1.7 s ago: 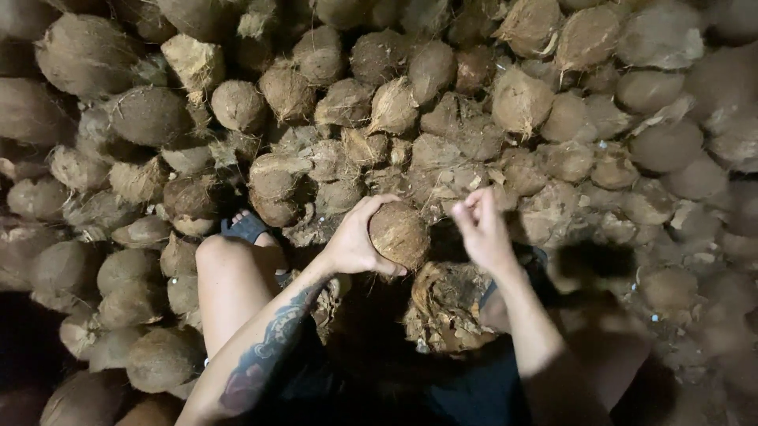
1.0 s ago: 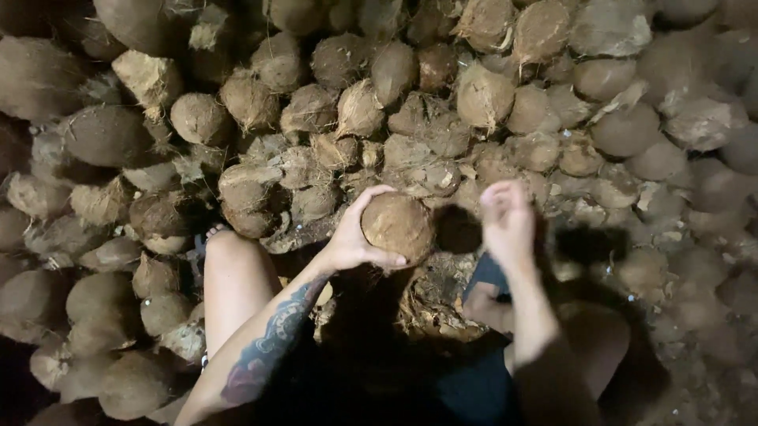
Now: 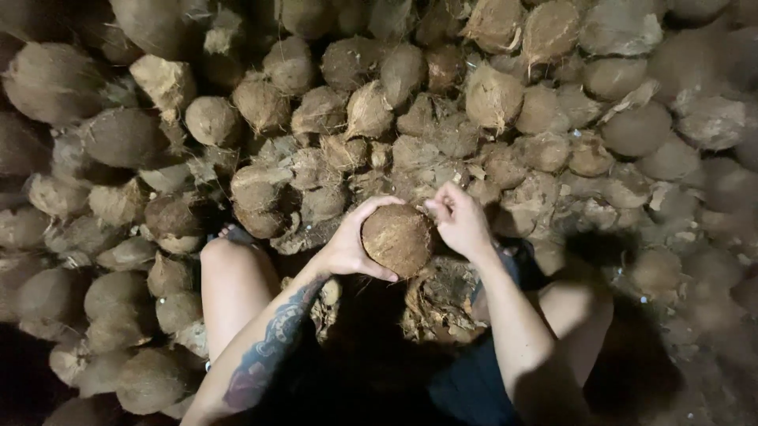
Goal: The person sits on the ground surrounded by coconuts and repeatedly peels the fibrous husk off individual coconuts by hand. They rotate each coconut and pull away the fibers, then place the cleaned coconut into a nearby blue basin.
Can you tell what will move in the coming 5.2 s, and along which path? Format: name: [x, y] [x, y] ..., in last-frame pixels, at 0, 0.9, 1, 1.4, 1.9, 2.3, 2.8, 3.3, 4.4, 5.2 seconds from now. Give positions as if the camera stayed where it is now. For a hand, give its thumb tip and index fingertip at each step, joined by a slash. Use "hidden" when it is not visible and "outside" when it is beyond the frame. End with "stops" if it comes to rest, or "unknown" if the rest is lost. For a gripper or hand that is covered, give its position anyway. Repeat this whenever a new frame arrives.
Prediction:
round light-brown coconut: [397, 239] [377, 210] [377, 207] [387, 210] [395, 222] [384, 209] [381, 211] [380, 207] [391, 209] [373, 210]
left hand: [397, 281]/[401, 202] [380, 221]/[365, 174] [380, 210]/[361, 170] [378, 205]/[359, 179] [386, 216]/[383, 180] [365, 194]/[374, 177] [340, 185]/[379, 186] [340, 186]/[387, 193] [381, 190]/[371, 201] [363, 190]/[353, 192]
right hand: [428, 204]/[435, 210] [390, 218]/[401, 192] [387, 214]/[392, 196] [431, 188]/[434, 185] [465, 189]/[463, 194] [406, 216]/[423, 212] [424, 194]/[434, 190] [423, 197]/[413, 189] [391, 222]/[394, 223] [390, 214]/[398, 211]

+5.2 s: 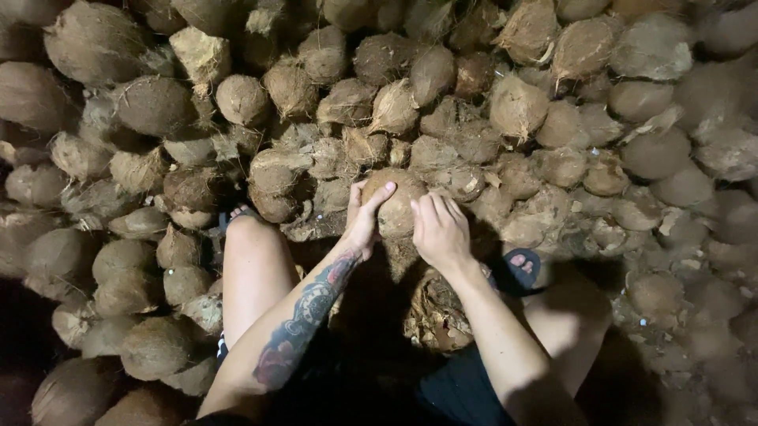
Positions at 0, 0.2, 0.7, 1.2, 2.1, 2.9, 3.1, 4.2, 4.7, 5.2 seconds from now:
round light-brown coconut: [394, 202] [395, 199] [390, 200] [392, 199] [394, 196] [399, 200] [400, 203] [407, 214] [401, 213] [406, 224]
left hand: [390, 181]/[376, 183] [384, 177]/[376, 180] [380, 180]/[371, 172] [387, 181]/[375, 170] [366, 172]/[391, 173] [381, 179]/[381, 184] [379, 173]/[391, 179] [396, 189]/[396, 188] [383, 183]/[399, 188] [394, 200]/[400, 183]
right hand: [411, 208]/[419, 207] [445, 183]/[448, 189] [418, 199]/[423, 207] [427, 194]/[427, 203] [431, 201]/[433, 207] [401, 216]/[418, 207] [447, 196]/[451, 193] [442, 204]/[437, 210] [405, 230]/[424, 226] [445, 215]/[453, 224]

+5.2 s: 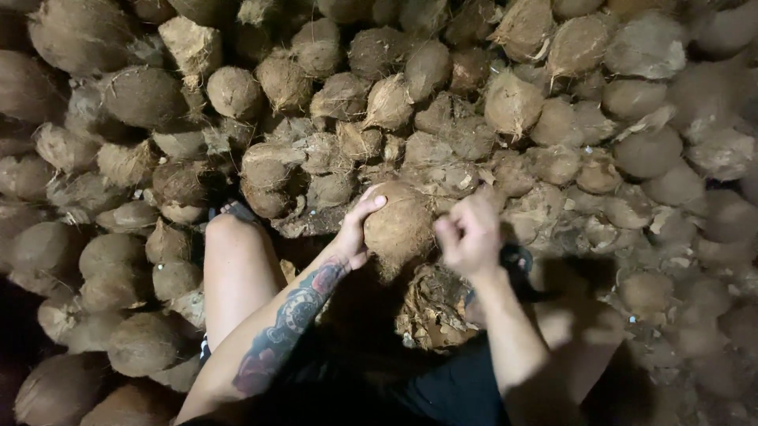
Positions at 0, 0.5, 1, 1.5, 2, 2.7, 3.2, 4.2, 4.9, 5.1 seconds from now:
round light-brown coconut: [398, 221] [399, 227] [403, 227] [401, 217] [414, 216] [399, 207] [399, 217] [398, 225] [387, 218] [391, 218]
left hand: [386, 196]/[393, 179] [385, 212]/[403, 180] [390, 218]/[408, 181] [392, 246]/[405, 175] [422, 258]/[419, 180] [409, 238]/[400, 168] [403, 257]/[404, 186] [406, 262]/[407, 194] [384, 231]/[381, 172] [384, 225]/[387, 172]
right hand: [438, 212]/[445, 222] [442, 214]/[443, 214] [450, 200]/[440, 217] [441, 201]/[438, 214] [443, 197]/[450, 219] [452, 198]/[448, 175] [436, 215]/[434, 228] [430, 215]/[429, 225] [442, 211]/[439, 220] [431, 210]/[427, 200]

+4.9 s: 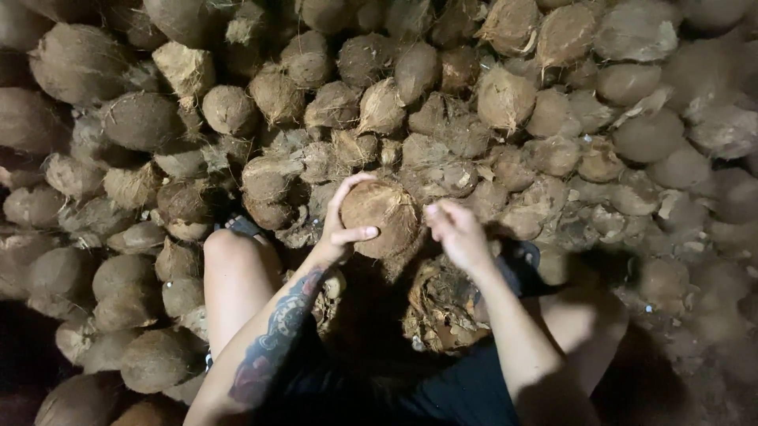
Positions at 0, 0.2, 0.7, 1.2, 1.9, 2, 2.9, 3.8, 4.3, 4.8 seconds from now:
round light-brown coconut: [379, 219] [383, 219] [387, 222] [393, 224] [389, 229] [389, 227] [364, 204] [78, 320] [60, 336] [74, 343]
left hand: [376, 232]/[371, 175] [376, 226]/[376, 174] [374, 225]/[381, 177] [384, 226]/[386, 177] [393, 239]/[391, 185] [393, 237]/[390, 184] [348, 198]/[327, 164] [4, 387]/outside [39, 396]/outside [48, 395]/outside
right hand: [435, 209]/[433, 217] [423, 208]/[419, 199] [466, 191]/[458, 206] [458, 187]/[452, 191] [411, 217]/[415, 218] [428, 205]/[425, 210] [383, 188]/[372, 157] [20, 346]/[49, 296] [55, 364]/[21, 334] [86, 349]/[50, 337]

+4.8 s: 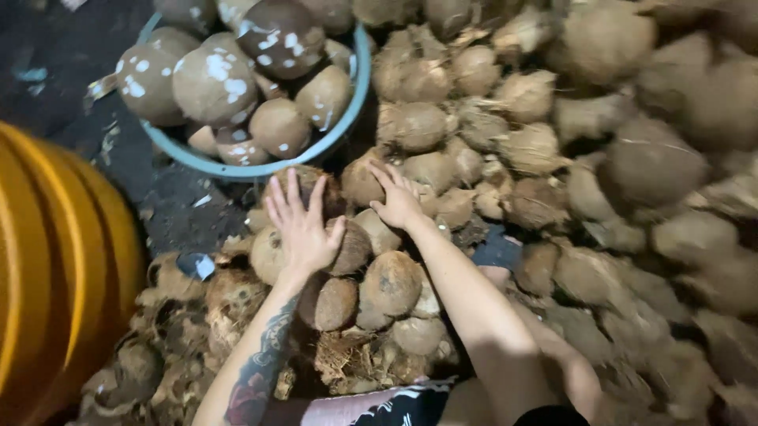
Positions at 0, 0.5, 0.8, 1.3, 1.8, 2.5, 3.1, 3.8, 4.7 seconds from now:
left hand: [343, 222]/[323, 179] [384, 215]/[362, 186] [574, 288]/[575, 255] [511, 375]/[521, 368] [553, 391]/[558, 386] [521, 350]/[538, 335] [527, 342]/[541, 328] [569, 394]/[582, 373] outside
right hand: [372, 204]/[372, 168] [560, 220]/[566, 207] [657, 353]/[658, 346] outside outside outside outside outside outside

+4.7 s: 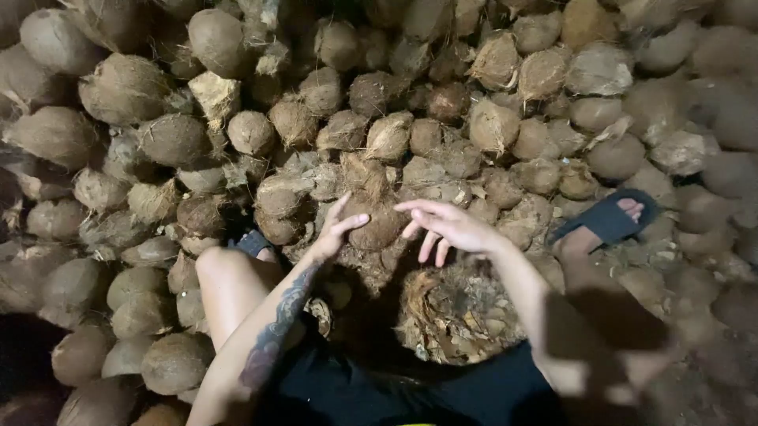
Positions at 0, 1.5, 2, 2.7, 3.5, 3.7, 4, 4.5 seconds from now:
oval brown coconut: [372, 219] [392, 229] [404, 230] [405, 212] [392, 242] [395, 229] [393, 234] [389, 233]
left hand: [365, 217]/[349, 191] [397, 231]/[393, 199] [402, 235]/[410, 208] [394, 198]/[393, 181] [398, 225]/[396, 212] [402, 220]/[397, 200] [398, 224]/[388, 206] [401, 229]/[395, 210]
right hand: [414, 211]/[399, 204] [412, 185]/[414, 195] [453, 176]/[432, 211] [433, 159]/[421, 168] [417, 211]/[415, 214] [421, 201]/[424, 188] [415, 219]/[414, 200] [414, 210]/[408, 201]

